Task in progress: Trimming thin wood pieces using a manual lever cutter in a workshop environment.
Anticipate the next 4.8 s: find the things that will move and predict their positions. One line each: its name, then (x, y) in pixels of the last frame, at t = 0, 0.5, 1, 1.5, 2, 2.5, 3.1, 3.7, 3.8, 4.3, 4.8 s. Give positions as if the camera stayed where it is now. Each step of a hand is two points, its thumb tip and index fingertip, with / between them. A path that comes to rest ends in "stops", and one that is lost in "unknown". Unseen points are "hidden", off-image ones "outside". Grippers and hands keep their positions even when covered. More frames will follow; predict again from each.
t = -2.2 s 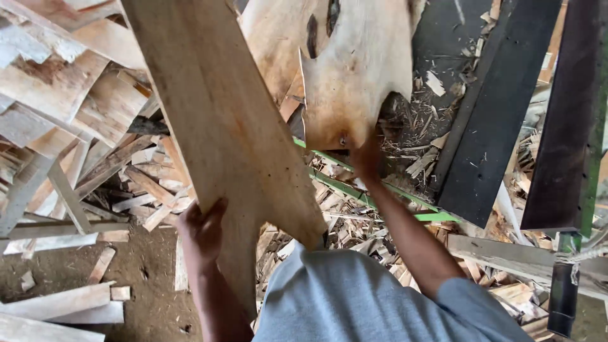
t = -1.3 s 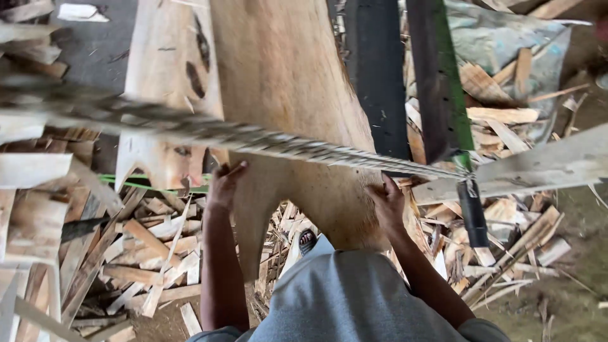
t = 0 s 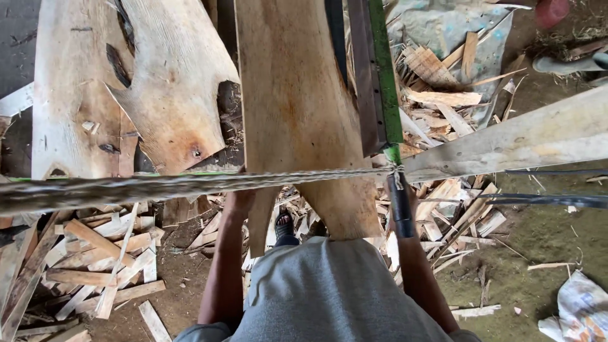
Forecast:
long wood veneer sheet with forked end: (296, 105) (301, 107) (321, 125) (328, 129) (327, 143) (303, 113) (302, 92) (297, 95) (303, 97) (311, 87) (307, 67)
green cutter lever with blade and black handle: (377, 95) (363, 84) (411, 111) (420, 116) (417, 105) (366, 97) (356, 75) (365, 79) (366, 83) (373, 78) (366, 67)
left hand: (244, 174)/(253, 164) (257, 172)/(264, 160) (297, 211)/(293, 189) (306, 219)/(301, 199) (301, 219)/(294, 195) (278, 185)/(275, 171) (274, 161)/(268, 151) (271, 180)/(269, 166) (270, 178)/(271, 173) (280, 161)/(281, 155) (273, 115)/(276, 105)
right hand: (397, 182)/(392, 175) (393, 194)/(392, 190) (387, 193)/(392, 184) (395, 198)/(397, 192) (409, 192)/(409, 182) (379, 190)/(384, 177) (387, 179)/(391, 166) (408, 183)/(409, 176) (391, 188)/(395, 182) (395, 181)/(398, 175) (379, 182)/(384, 180)

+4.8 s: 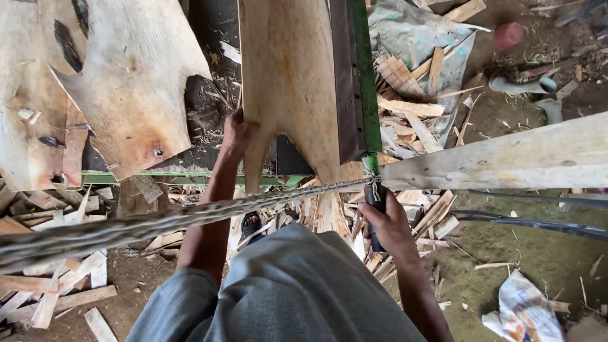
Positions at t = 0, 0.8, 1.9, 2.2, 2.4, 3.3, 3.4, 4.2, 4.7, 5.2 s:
long wood veneer sheet with forked end: (290, 76) (287, 86) (280, 91) (279, 76) (264, 71) (258, 86) (250, 93) (177, 94) (187, 98) (195, 100)
green cutter lever with blade and black handle: (358, 100) (341, 110) (350, 112) (353, 109) (350, 96) (353, 112) (351, 114) (356, 126) (359, 117) (348, 127)
left hand: (252, 124)/(255, 113) (246, 99)/(252, 93) (246, 103)/(250, 93) (247, 97)/(247, 87) (228, 120)/(229, 111) (220, 122)/(223, 118) (220, 126)/(222, 125) (212, 123)/(223, 126) (242, 121)/(244, 125) (245, 122)/(249, 128)
right hand: (360, 205)/(365, 201) (342, 205)/(352, 198) (359, 199)/(368, 195) (356, 199)/(364, 193) (355, 201)/(367, 193) (356, 197)/(368, 192) (356, 199)/(368, 193) (357, 200)/(367, 195) (362, 195)/(371, 189) (349, 202)/(362, 192)

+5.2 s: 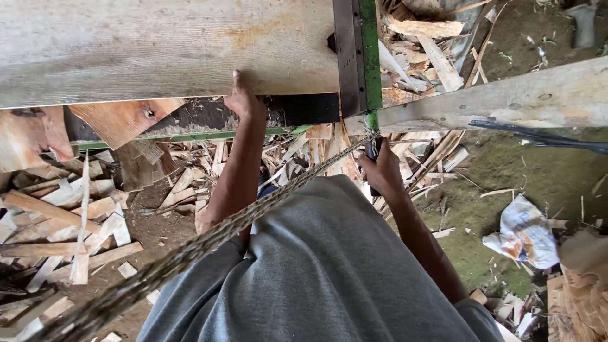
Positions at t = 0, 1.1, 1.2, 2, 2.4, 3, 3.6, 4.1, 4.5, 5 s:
long wood veneer sheet with forked end: (171, 48) (151, 44) (149, 46) (165, 130) (128, 114) (168, 45) outside (86, 74) (88, 72) (55, 74)
green cutter lever with blade and black handle: (359, 71) (349, 81) (356, 88) (273, 66) stops
left hand: (235, 70)/(242, 76) (235, 64)/(237, 68) (234, 70)/(234, 73) (238, 182)/(236, 175) (233, 183)/(227, 169) (140, 115)/(140, 112) outside (88, 167)/(103, 154) (105, 102)/(129, 94) outside
right hand: (360, 157)/(375, 144) (363, 159)/(375, 154) (366, 159)/(379, 154) (335, 186)/(330, 170) (324, 199)/(319, 192) (264, 186)/(261, 174) (208, 133)/(202, 114) (221, 162)/(216, 155) (270, 169)/(265, 160) (361, 159)/(339, 157)

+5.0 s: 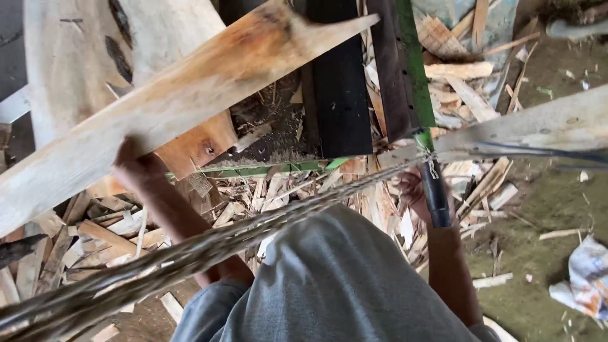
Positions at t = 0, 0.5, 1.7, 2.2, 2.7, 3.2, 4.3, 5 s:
long wood veneer sheet with forked end: (176, 100) (164, 119) (196, 136) (229, 99) (217, 88) (227, 90) (225, 92) (219, 80)
green cutter lever with blade and black handle: (406, 85) (400, 105) (401, 108) (406, 95) (391, 94) (390, 89) (449, 72) (417, 69)
left hand: (129, 138)/(120, 134) (98, 182)/(92, 171) (138, 169)/(137, 161) (170, 111)/(166, 94) (184, 90)/(184, 87) (241, 93)/(242, 93) (243, 98)/(235, 103) (243, 88)/(238, 87)
right hand: (433, 170)/(409, 169) (399, 169)/(427, 139) (404, 131)/(411, 110) (403, 166)/(417, 149) (393, 173)/(409, 159) (394, 169)/(409, 154) (452, 159)/(467, 143) (422, 165)/(440, 157)

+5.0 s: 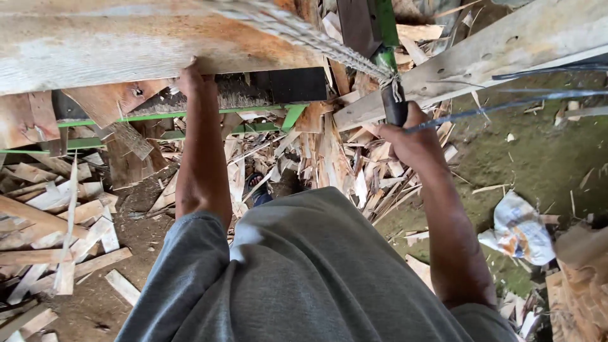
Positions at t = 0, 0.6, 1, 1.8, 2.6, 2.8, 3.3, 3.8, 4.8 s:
long wood veneer sheet with forked end: (161, 40) (142, 39) (116, 96) (105, 130) outside outside stops
jagged wood veneer sheet with knot: (114, 100) (114, 100) (114, 100) (114, 100) (114, 100) (114, 100) (114, 100) (5, 69) (91, 119)
green cutter lever with blade and black handle: (372, 38) (348, 48) (344, 6) stops
left hand: (192, 55)/(188, 55) (192, 72)/(184, 73) (166, 131)/(166, 127) (144, 157)/(136, 154) outside (47, 197)/(49, 194) (88, 150)/(74, 149) (61, 168)/(65, 161) (124, 256)/(128, 246)
right hand: (377, 127)/(393, 120) (362, 142)/(372, 138) (323, 150)/(328, 135) (287, 137)/(290, 125) (2, 231)/outside (121, 207)/(114, 203) (164, 167)/(160, 162) (180, 127)/(192, 113) (181, 120)/(199, 103)

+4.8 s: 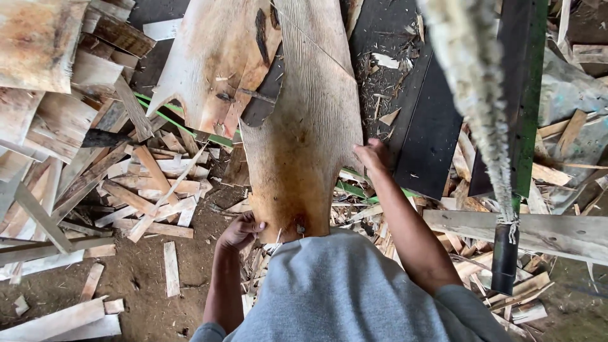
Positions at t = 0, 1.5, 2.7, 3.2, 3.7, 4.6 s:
jagged wood veneer sheet with knot: (309, 119) (395, 115) (410, 132) (421, 154) (424, 143) (427, 144)
green cutter lever with blade and black handle: (518, 123) (518, 123) (518, 123) (518, 123) (503, 166) (496, 171)
left hand: (262, 226)/(266, 219) (358, 184)/(398, 194) (398, 212)/(404, 191) (324, 205)/(322, 195) (346, 192)/(349, 181) (374, 171)/(380, 154)
right hand: (356, 147)/(372, 141) (347, 143)/(356, 146) (401, 209)/(379, 195) (397, 220)/(389, 215) (523, 268)/(504, 258) (495, 255)/(509, 241)

